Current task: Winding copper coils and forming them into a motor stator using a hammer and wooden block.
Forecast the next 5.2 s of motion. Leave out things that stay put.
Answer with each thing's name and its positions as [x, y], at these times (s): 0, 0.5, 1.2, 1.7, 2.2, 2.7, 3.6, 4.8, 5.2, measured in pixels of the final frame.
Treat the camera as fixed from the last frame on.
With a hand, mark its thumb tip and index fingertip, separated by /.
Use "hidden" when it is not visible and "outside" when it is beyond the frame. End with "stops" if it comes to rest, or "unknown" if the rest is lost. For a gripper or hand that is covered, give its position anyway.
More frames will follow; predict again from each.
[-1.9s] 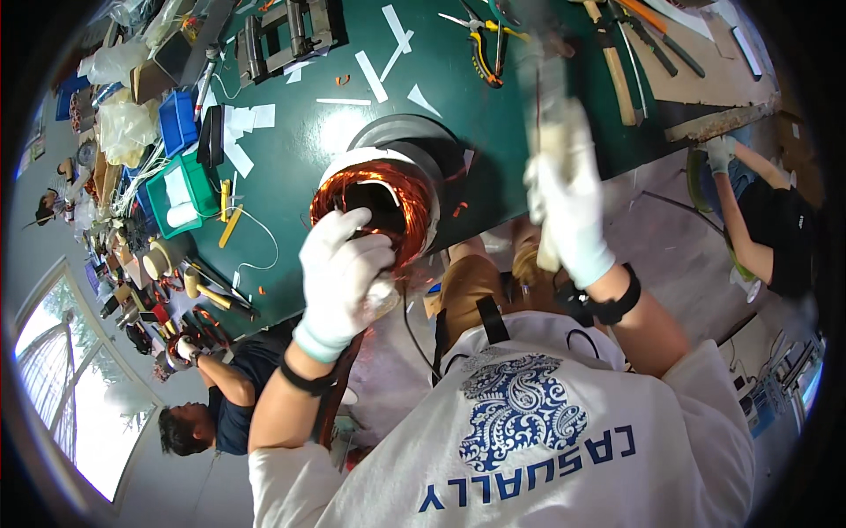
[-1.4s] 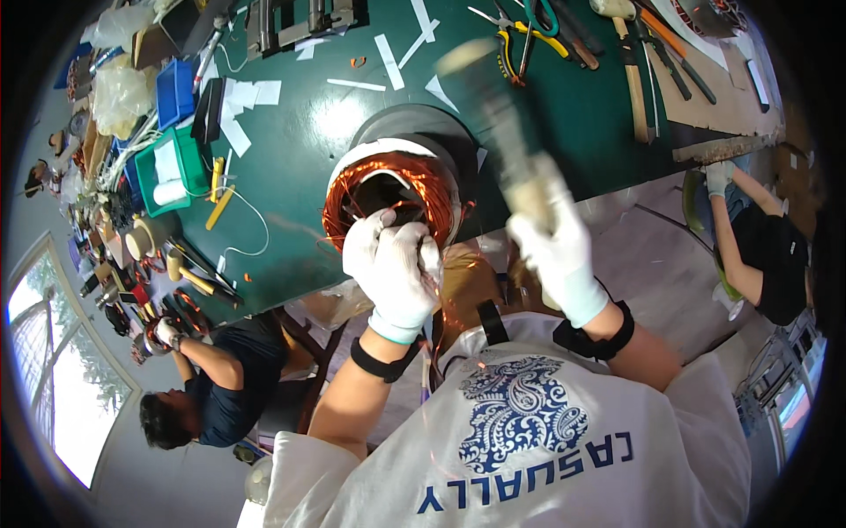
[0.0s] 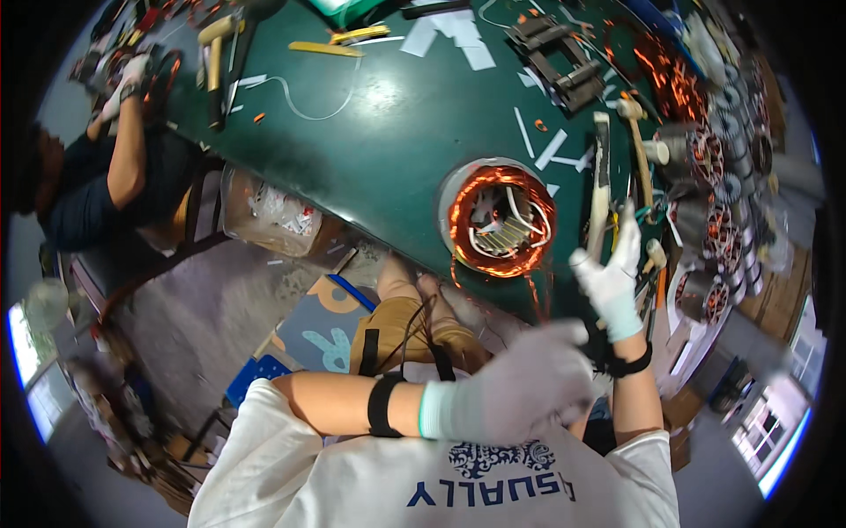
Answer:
left hand: [578, 411]/[579, 397] [412, 324]/[417, 303] [366, 307]/[363, 302] [389, 285]/[387, 276] [286, 267]/[300, 257] [341, 229]/[342, 230] [359, 275]/[370, 255] unknown
right hand: [562, 264]/[611, 207] [592, 171]/[564, 176] [600, 262]/[600, 247] [589, 274]/[594, 261] [474, 353]/[476, 353] [428, 327]/[423, 321] [474, 304]/[474, 300] [536, 269]/[536, 253] [601, 219]/[609, 205]

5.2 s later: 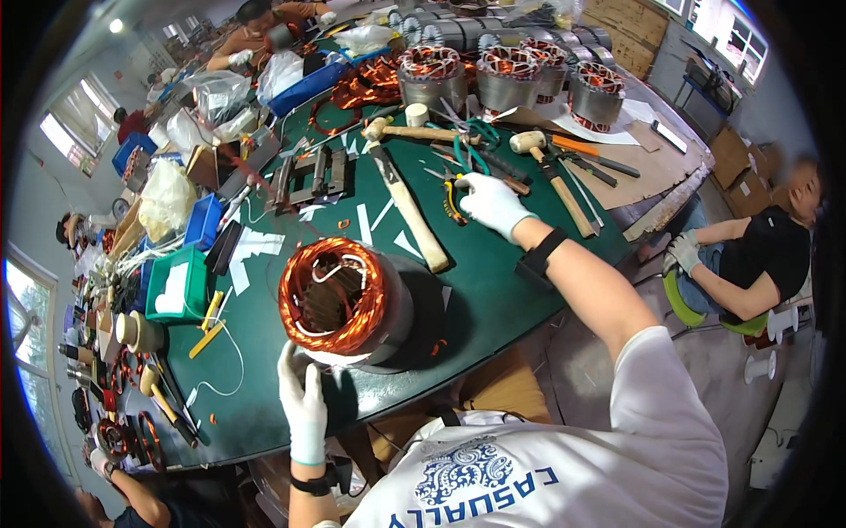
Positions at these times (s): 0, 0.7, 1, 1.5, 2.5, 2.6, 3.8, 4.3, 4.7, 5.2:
motor stator with copper windings: [344, 302] [344, 302] [344, 302] [344, 302] [344, 302] [344, 302] [353, 296] [369, 306] [361, 298] [338, 298]
long thin metal rod: hidden [516, 218] [490, 240] [492, 222] [459, 299] [468, 293] [492, 336] [476, 332] [466, 325] [477, 328]
white insulation paper piece: [365, 224] [365, 224] [367, 225] [243, 232] [433, 399] [427, 395] [415, 314] [393, 338] [393, 338] [390, 327]
left hand: [313, 366]/[295, 340] [284, 270]/[289, 261] [356, 236]/[358, 213] [255, 232]/[252, 223] [416, 404]/[412, 399] [412, 402]/[408, 398] [401, 340]/[404, 341] [357, 253]/[371, 229] [342, 251]/[350, 223] [380, 335]/[376, 340]
right hand: [465, 197]/[458, 184] [540, 296]/[521, 291] [529, 268]/[521, 250] [532, 261]/[526, 250] [456, 382]/[450, 371] [467, 373]/[455, 359] [521, 355]/[496, 329] [498, 354]/[476, 345] [477, 340]/[465, 337] [505, 359]/[483, 343]

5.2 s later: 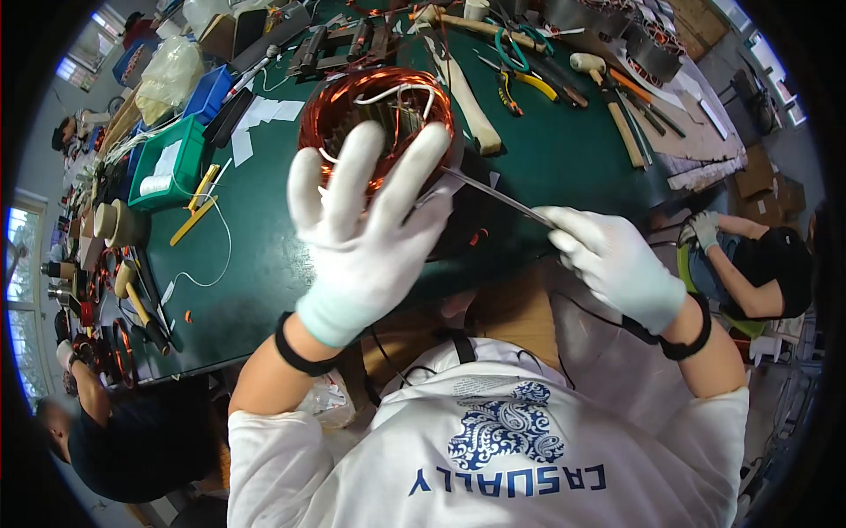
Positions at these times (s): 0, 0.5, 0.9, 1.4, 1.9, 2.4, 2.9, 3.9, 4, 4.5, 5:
motor stator with copper windings: [378, 145] [386, 145] [393, 153] [393, 151] [397, 162] [406, 168] [409, 161] [404, 157] [408, 160] [416, 183] [424, 180]
long thin metal rod: [535, 218] [513, 262] [536, 239] [530, 235] [519, 238] [559, 251] [533, 212] [667, 263] [573, 258] [544, 234] [528, 219]
white insulation paper piece: [447, 185] [412, 205] [469, 187] [479, 185] [469, 212] hidden hidden [445, 213] [458, 211] [446, 193] [458, 176]
left hand: [427, 197]/[427, 197] [377, 236]/[380, 217] [441, 217]/[439, 180] [448, 222]/[456, 206] [436, 121]/[458, 74] [426, 109]/[427, 82] [404, 90]/[392, 54] [413, 248]/[424, 233] [423, 247]/[439, 236] [427, 221]/[432, 212] [441, 210]/[454, 202]
right hand: [563, 259]/[538, 238] [588, 299]/[538, 264] [600, 280]/[553, 233] [557, 256]/[524, 220] [545, 266]/[518, 235] [562, 268]/[546, 249] [546, 230]/[531, 220] [685, 242]/[652, 198] [616, 286]/[585, 254] [610, 278]/[577, 242] [598, 258]/[554, 219]

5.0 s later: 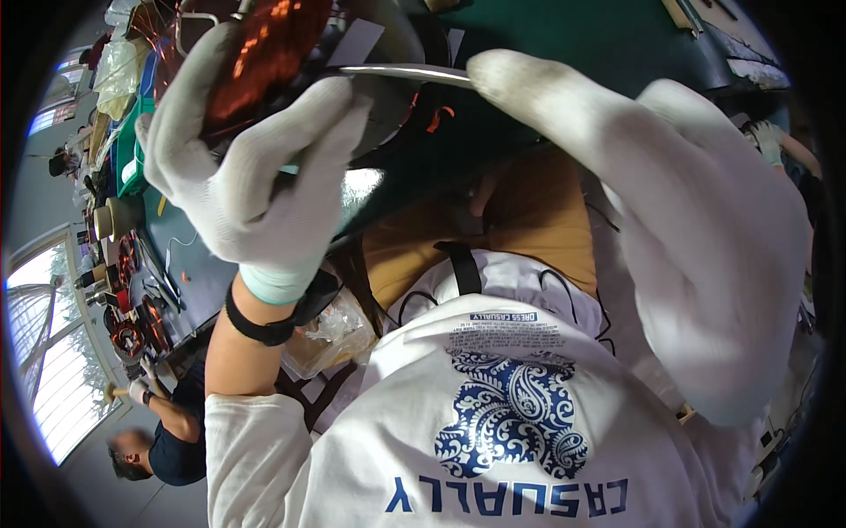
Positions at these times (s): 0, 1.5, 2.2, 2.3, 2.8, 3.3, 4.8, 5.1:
motor stator with copper windings: [291, 73] [243, 50] [247, 57] [276, 51] [260, 40] [256, 34] [274, 40] [265, 30]
long thin metal rod: [449, 77] hidden [551, 109] [549, 144] [484, 103] [461, 74] [574, 186] [524, 98]
white insulation paper piece: [354, 48] hidden [335, 115] [310, 135] [403, 64] [418, 37] [308, 114] [383, 68]
left hand: [339, 102]/[327, 87] outside [288, 164]/[267, 147] [267, 188]/[247, 161] [328, 129]/[334, 90] [359, 117]/[343, 66] [264, 156]/[247, 119] [315, 130]/[308, 91]
right hand: [624, 146]/[507, 67] [512, 154]/[495, 134] [614, 154]/[551, 86] [627, 209]/[573, 129] [633, 184]/[527, 98] [521, 108]/[449, 57] [654, 253]/[612, 180] [652, 185]/[570, 99]

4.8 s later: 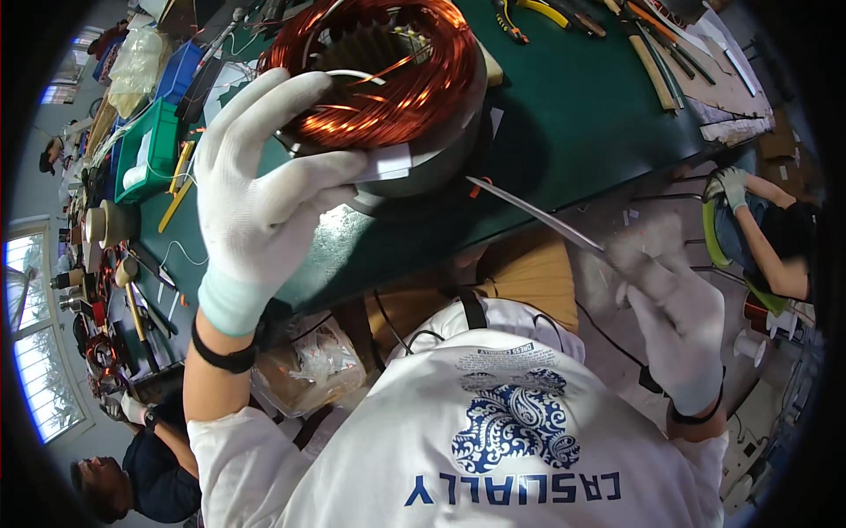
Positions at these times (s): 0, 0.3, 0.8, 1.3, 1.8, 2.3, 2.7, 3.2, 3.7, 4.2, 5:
motor stator with copper windings: [378, 90] [377, 79] [366, 79] [376, 88] [375, 82] [375, 82] [375, 82] [372, 74] [369, 71] [370, 93] [361, 70]
long thin metal rod: [588, 247] [568, 186] [535, 150] [549, 176] [508, 122] [526, 239] outside [553, 201] [544, 176] [513, 166] [531, 124]
white insulation paper piece: [385, 164] [456, 138] [498, 113] [479, 112] [460, 113] [446, 141] [435, 166] [433, 151] [488, 119] [476, 145] [476, 85]
left hand: [344, 194]/[350, 158] [397, 181]/[415, 150] [438, 153]/[451, 123] [412, 34]/[429, 5] outside [487, 381]/[498, 366] [394, 204]/[382, 198] [390, 195]/[392, 159] [433, 165]/[425, 134] [386, 40]/outside [452, 139]/[453, 103]
right hand: [640, 291]/[616, 243] [643, 247]/[600, 193] [559, 171]/[521, 134] [568, 201]/[540, 155] [541, 150]/[503, 109] [552, 259]/[527, 232] outside [602, 252]/[565, 202] [575, 208]/[539, 157] [540, 191]/[506, 150] [555, 142]/[515, 104]

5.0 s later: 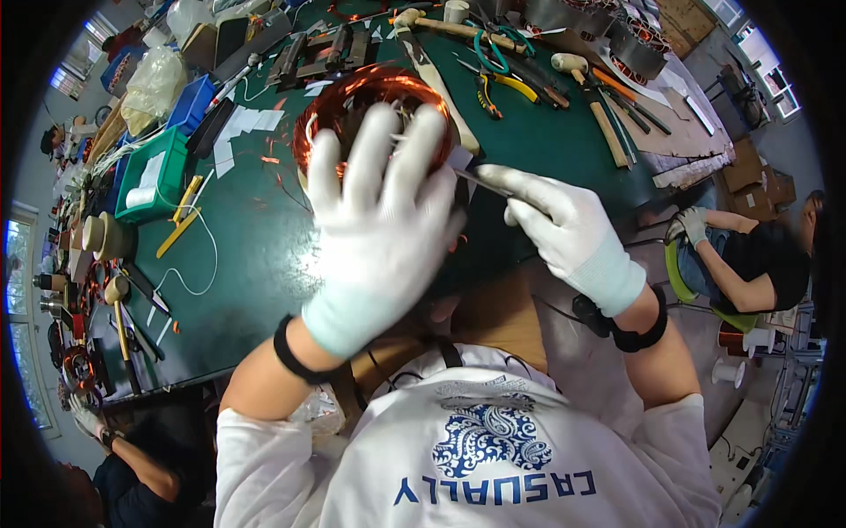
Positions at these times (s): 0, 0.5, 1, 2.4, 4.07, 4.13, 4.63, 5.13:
motor stator with copper windings: [375, 143] [384, 156] [377, 155] [369, 158] stops
long thin metal rod: [500, 191] [358, 236] [592, 190] [469, 221] [326, 67] [379, 36] [497, 82] [497, 82]
white insulation paper piece: [459, 160] [423, 183] [385, 209] [442, 202] hidden hidden hidden hidden
left hand: [440, 203]/[443, 175] [428, 350]/[442, 335] [351, 225]/[341, 204] [352, 78]/[367, 56] unknown
right hand: [518, 205]/[488, 176] [407, 281]/[354, 248] [576, 262]/[542, 203] [484, 224]/[457, 192] [339, 23]/[326, 49] outside/[350, 20] [674, 14]/[657, 9] [530, 191]/[517, 167]

